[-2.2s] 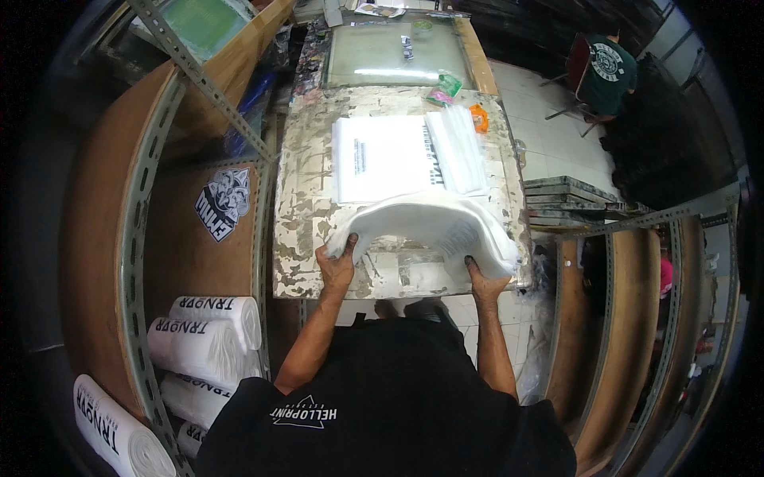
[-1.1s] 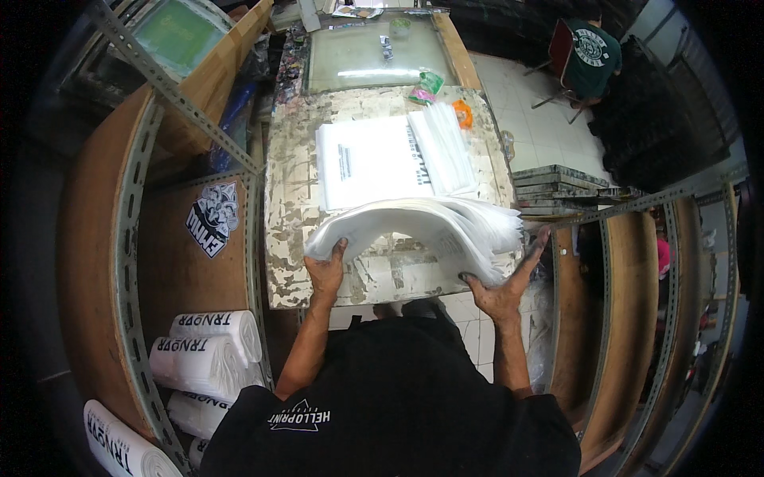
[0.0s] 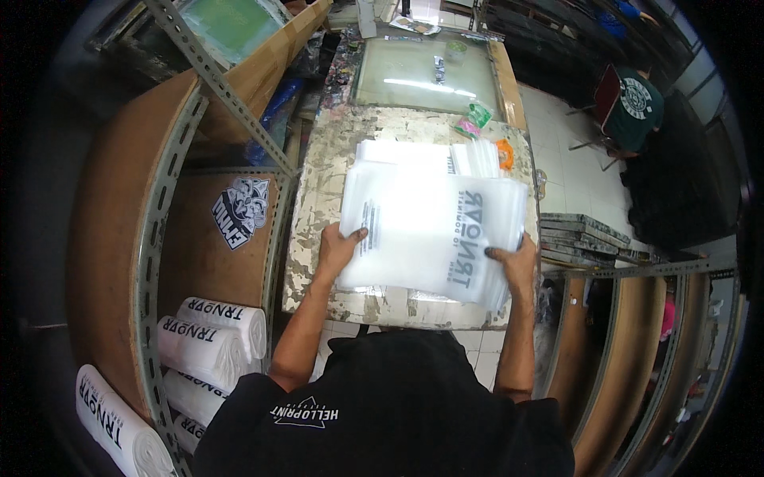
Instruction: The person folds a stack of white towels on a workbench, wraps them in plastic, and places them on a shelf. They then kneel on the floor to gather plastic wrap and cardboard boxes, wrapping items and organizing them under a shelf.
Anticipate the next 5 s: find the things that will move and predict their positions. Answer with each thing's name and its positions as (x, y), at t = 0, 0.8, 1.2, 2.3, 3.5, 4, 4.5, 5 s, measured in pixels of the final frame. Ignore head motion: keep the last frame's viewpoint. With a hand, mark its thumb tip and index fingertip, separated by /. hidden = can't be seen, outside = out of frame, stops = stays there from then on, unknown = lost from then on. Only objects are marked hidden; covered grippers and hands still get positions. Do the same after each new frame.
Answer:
stack of white printed bags: (430, 234) (424, 188) (424, 186) (443, 186) (457, 186) (463, 185) (441, 186) (429, 187)
left hand: (365, 231)/(361, 230) (370, 189)/(355, 188) (387, 185)/(377, 165) (419, 185)/(410, 183) (447, 190)/(433, 179) (434, 166)/(450, 192) (381, 184)/(354, 172) (375, 193)/(347, 190)
right hand: (490, 252)/(503, 232) (472, 186)/(482, 176) (470, 186)/(483, 177) (457, 217)/(464, 191) (475, 198)/(474, 187) (450, 202)/(463, 161) (461, 200)/(465, 171) (468, 194)/(483, 168)

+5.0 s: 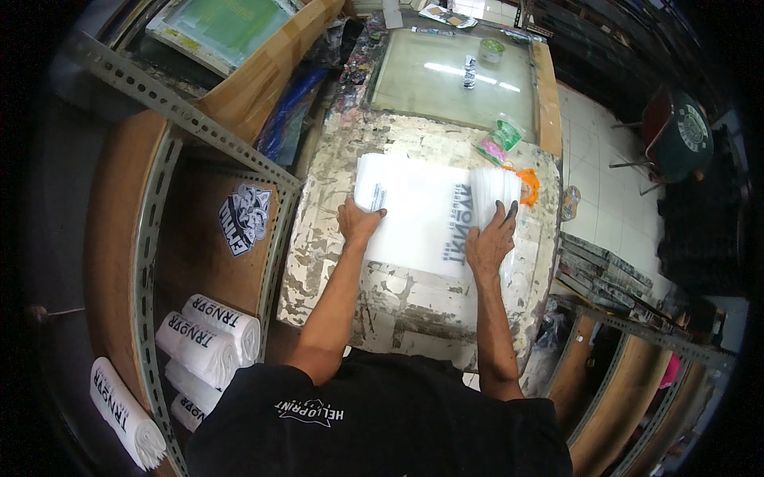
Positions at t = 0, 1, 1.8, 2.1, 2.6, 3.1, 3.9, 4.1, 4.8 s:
stack of white printed bags: (438, 216) (442, 216) (459, 220) (463, 221) (464, 221) (422, 231) (430, 245) stops
stack of white printed bags: (424, 215) (439, 216) (454, 216) (459, 216) (468, 218) hidden hidden hidden hidden
left hand: (381, 213)/(353, 206) (396, 213)/(383, 202) (419, 205)/(403, 199) (428, 213)/(412, 213) (440, 214)/(430, 214) (393, 259)/(378, 247) (433, 287)/(460, 221) (447, 283)/(472, 217) (466, 279)/(483, 211)
right hand: (478, 230)/(501, 203) (478, 230)/(500, 206) (482, 227)/(514, 211) (481, 225)/(518, 222) (478, 226)/(512, 223) (421, 272)/(485, 241) (418, 284)/(457, 237) (428, 280)/(457, 236) (446, 279)/(460, 232)

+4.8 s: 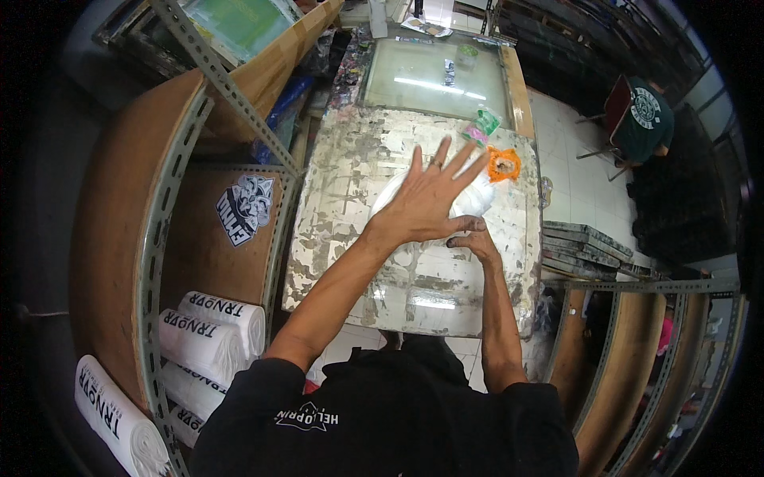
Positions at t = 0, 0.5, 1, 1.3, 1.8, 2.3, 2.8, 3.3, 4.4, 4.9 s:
stack of white printed bags: (437, 205) (433, 204) (430, 206) (429, 205) (429, 205) (431, 205) (432, 204) (432, 203) (424, 208) (419, 210)
left hand: (478, 219)/(485, 157) (444, 199)/(441, 155) (401, 202)/(401, 192) (398, 204)/(400, 200) (412, 222)/(407, 208) (408, 224)/(415, 209) (441, 232)/(426, 176) (439, 237)/(419, 181) (405, 248)/(378, 225) (446, 247)/(381, 223)
right hand: (448, 245)/(453, 205) (444, 246)/(453, 197) (445, 246)/(453, 199) (446, 245)/(454, 199) (446, 244)/(453, 199) (446, 243)/(452, 199) (445, 243)/(452, 200) (446, 242)/(452, 200) (429, 247)/(443, 214) (404, 263)/(421, 235)

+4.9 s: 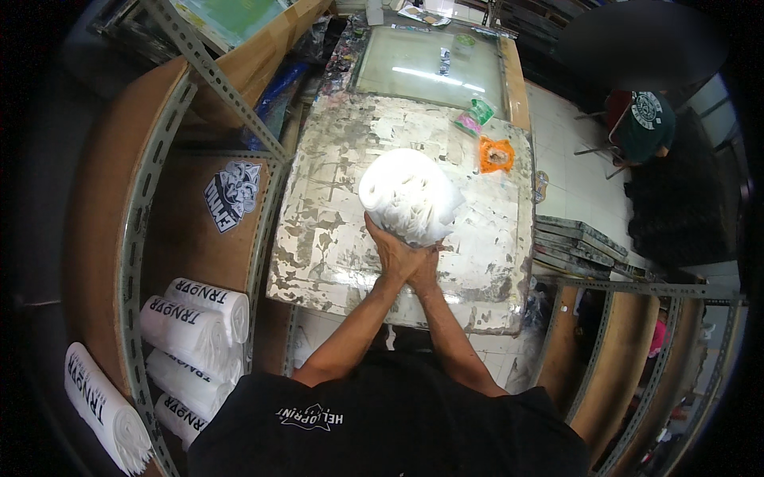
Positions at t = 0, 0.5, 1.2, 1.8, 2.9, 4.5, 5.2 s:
stack of white printed bags: (409, 199) (415, 197) (392, 196) (385, 201) (388, 204) (432, 199) (435, 200)
left hand: (436, 238)/(369, 211) (433, 232)/(368, 209) (416, 223)/(365, 213) (410, 238)/(364, 220) (416, 232)/(366, 218) (430, 233)/(374, 192) (429, 229)/(380, 200)
right hand: (393, 252)/(411, 225) (399, 258)/(413, 232) (412, 259)/(443, 196) (501, 165)/(518, 156) (491, 169)/(491, 163) (408, 155)/(405, 151) (383, 186)/(374, 187)

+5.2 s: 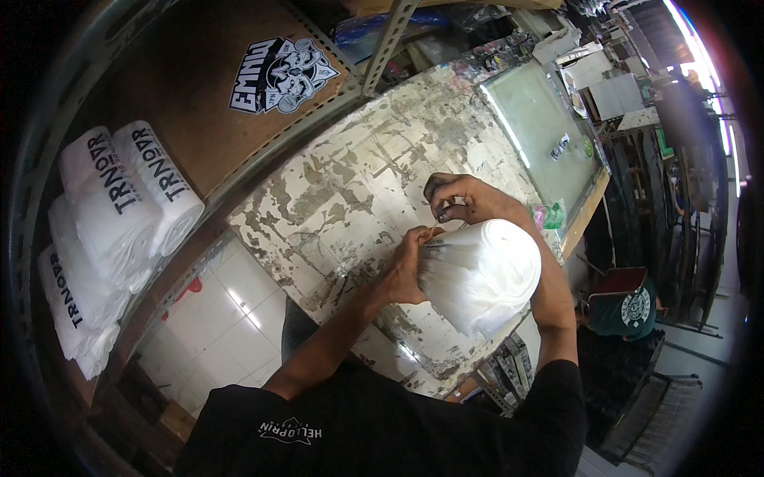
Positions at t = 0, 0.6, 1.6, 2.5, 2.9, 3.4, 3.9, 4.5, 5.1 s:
stack of white printed bags: (477, 274) (476, 274) (472, 271) (474, 266) (468, 270) (472, 264) (479, 256) (380, 284) (226, 120)
yellow rubber band: (434, 224) (444, 211) (442, 264) hidden hidden (412, 276) (399, 278) (382, 281) hidden
left hand: (447, 291)/(429, 227) (443, 293)/(431, 236) (445, 281)/(430, 247) (444, 279)/(432, 242) (443, 277)/(432, 243) (444, 274)/(433, 237) (457, 278)/(443, 228) (375, 306)/(364, 260) (220, 117)/(228, 112)
right hand: (449, 222)/(442, 216) (465, 175)/(455, 176) (475, 367)/(452, 342) (508, 344)/(515, 313) (453, 385)/(454, 344) (406, 346)/(408, 306) (486, 302)/(494, 274) (465, 304)/(471, 280) (436, 367)/(444, 356)

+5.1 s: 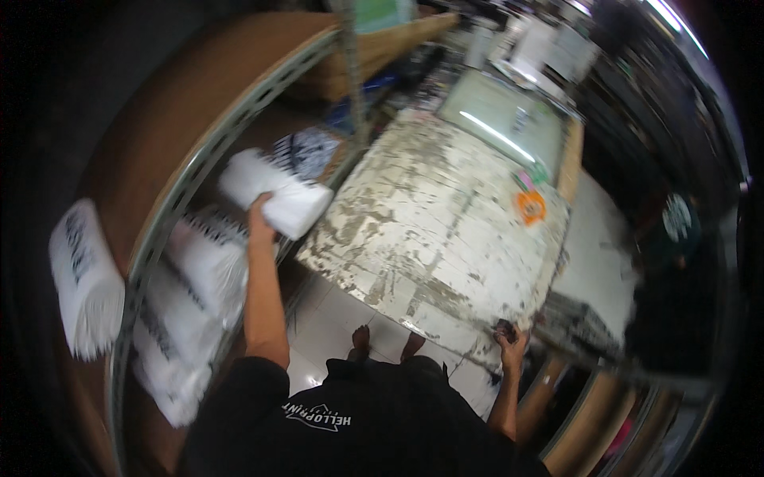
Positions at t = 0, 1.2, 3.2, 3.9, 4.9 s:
stack of white printed bags: (276, 193) outside hidden hidden hidden
clear plastic bag: hidden (411, 474) (411, 474) (408, 469) (375, 435)
right hand: (499, 335)/(504, 324) (380, 460)/(384, 458) (421, 447)/(424, 447) (443, 449)/(444, 448) (416, 425)/(419, 427)

